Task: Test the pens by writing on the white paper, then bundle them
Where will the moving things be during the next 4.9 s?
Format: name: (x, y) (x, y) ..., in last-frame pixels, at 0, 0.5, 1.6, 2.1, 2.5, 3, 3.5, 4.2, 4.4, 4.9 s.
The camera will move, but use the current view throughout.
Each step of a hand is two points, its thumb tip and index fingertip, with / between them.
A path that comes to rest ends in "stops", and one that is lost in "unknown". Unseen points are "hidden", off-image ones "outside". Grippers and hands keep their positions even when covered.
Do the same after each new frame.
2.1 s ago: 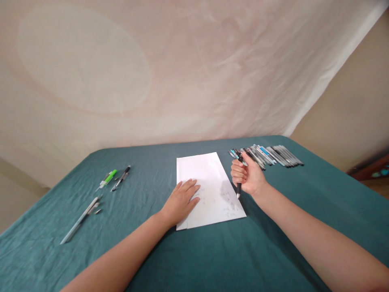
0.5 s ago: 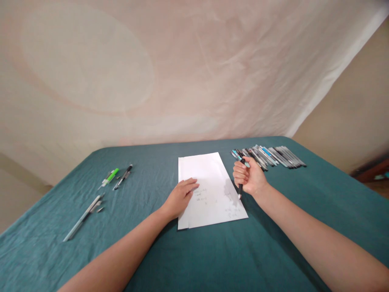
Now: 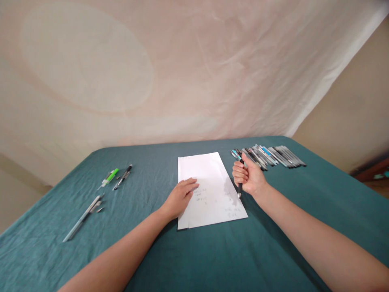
black retractable pen: (241, 178) (232, 173) (229, 174) (230, 174) (230, 178) (229, 182) stops
right hand: (242, 156)/(245, 167) (237, 157)/(234, 167) (223, 179)/(220, 173) (221, 176)/(218, 176) (217, 183)/(219, 186) (217, 186)/(216, 188) stops

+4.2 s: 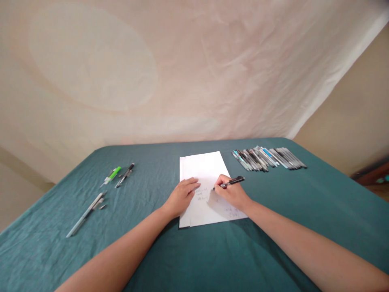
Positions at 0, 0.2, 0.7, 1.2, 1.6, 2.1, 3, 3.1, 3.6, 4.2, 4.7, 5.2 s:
black retractable pen: (229, 183) (229, 183) (230, 183) (229, 183) (230, 182) (230, 183) (231, 182) (231, 182) (231, 182) (223, 186) (204, 194) (183, 196)
right hand: (218, 188)/(218, 190) (218, 188)/(218, 190) (218, 188)/(218, 190) (218, 188)/(218, 190) (219, 187)/(219, 189) (219, 188)/(220, 190) (220, 187)/(220, 189) (220, 187)/(221, 189) (220, 188)/(221, 190) (220, 180)/(215, 174) (204, 203)/(211, 212) (224, 172)/(219, 183)

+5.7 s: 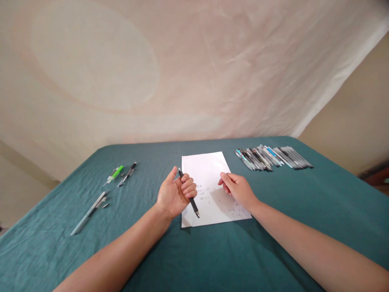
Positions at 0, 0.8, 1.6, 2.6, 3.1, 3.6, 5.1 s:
black retractable pen: (189, 194) (217, 163) (239, 160) stops
clear pen with black grip: (129, 173) (129, 173) (129, 173) (131, 168) (136, 171) (168, 182) (171, 187)
left hand: (181, 170)/(181, 182) (198, 182)/(199, 174) (203, 198)/(201, 182) (133, 173)/(127, 172) (139, 174)/(135, 172) (168, 187)/(169, 182) (165, 190)/(166, 191)
right hand: (223, 174)/(220, 186) (225, 179)/(226, 182) (245, 168)/(251, 169) (233, 176)/(234, 178) stops

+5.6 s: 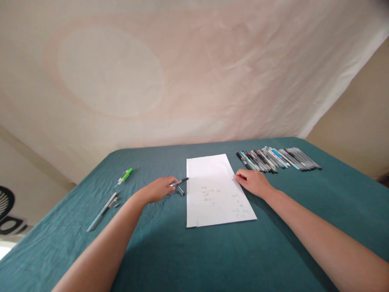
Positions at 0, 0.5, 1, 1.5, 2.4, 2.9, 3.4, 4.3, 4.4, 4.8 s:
clear pen with black grip: (175, 185) (193, 176) (175, 170) (181, 169) (205, 193) (206, 195) (205, 194) (213, 194) (213, 192) (210, 196)
thin ink refill: hidden (199, 191) (204, 181) (207, 173) (212, 197) (230, 172) (231, 171) hidden hidden hidden
left hand: (175, 188)/(180, 188) (200, 181)/(202, 181) (180, 169)/(183, 168) (189, 174)/(193, 171) (213, 196)/(218, 206) (213, 201)/(215, 209) (213, 200)/(215, 209) (191, 202)/(192, 191) (170, 197)/(170, 189) (164, 193)/(166, 196)
right hand: (237, 177)/(238, 180) (216, 189)/(217, 200) (216, 190)/(216, 201) (222, 184)/(219, 193) (219, 186)/(217, 188) (245, 158)/(242, 160) (246, 157)/(244, 160) (220, 186)/(217, 186) (221, 184)/(218, 185) (219, 189)/(217, 189)

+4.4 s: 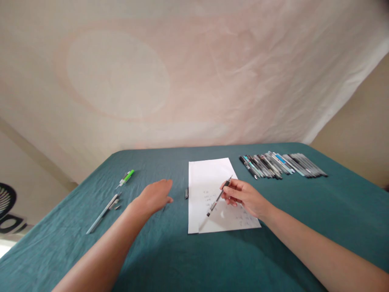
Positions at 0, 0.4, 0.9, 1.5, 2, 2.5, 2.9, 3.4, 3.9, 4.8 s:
clear pen with black grip: (218, 199) (214, 202) (211, 204) (210, 205) (203, 200) (207, 203) (207, 204) stops
small metal pen tip cone: hidden hidden (214, 204) (216, 202) (228, 185) (225, 191) (222, 195) (223, 195) (222, 198) (222, 199)
left hand: (172, 200)/(173, 192) (166, 196)/(169, 199) (215, 208)/(214, 207) (217, 205)/(216, 207) (209, 198)/(210, 195) (211, 202)/(213, 200) (211, 202)/(215, 203) (212, 201)/(215, 206) stops
right hand: (226, 189)/(222, 190) (223, 195)/(220, 194) (218, 202)/(215, 195) (215, 206)/(214, 205) (230, 186)/(228, 184) (227, 191)/(224, 189) (226, 195)/(223, 194) (223, 196)/(221, 195) (224, 198)/(223, 200) (225, 200)/(223, 204)

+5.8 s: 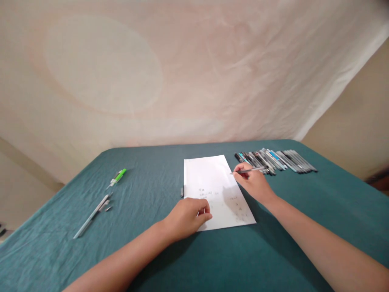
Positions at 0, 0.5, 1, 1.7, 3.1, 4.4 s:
clear pen with black grip: (251, 170) (247, 174) (240, 184) stops
left hand: (210, 215)/(208, 217) (204, 253)/(221, 224) (204, 255)/(223, 225) stops
right hand: (236, 173)/(236, 173) (231, 173)/(229, 175) (226, 187)/(226, 190) (225, 191)/(226, 194) stops

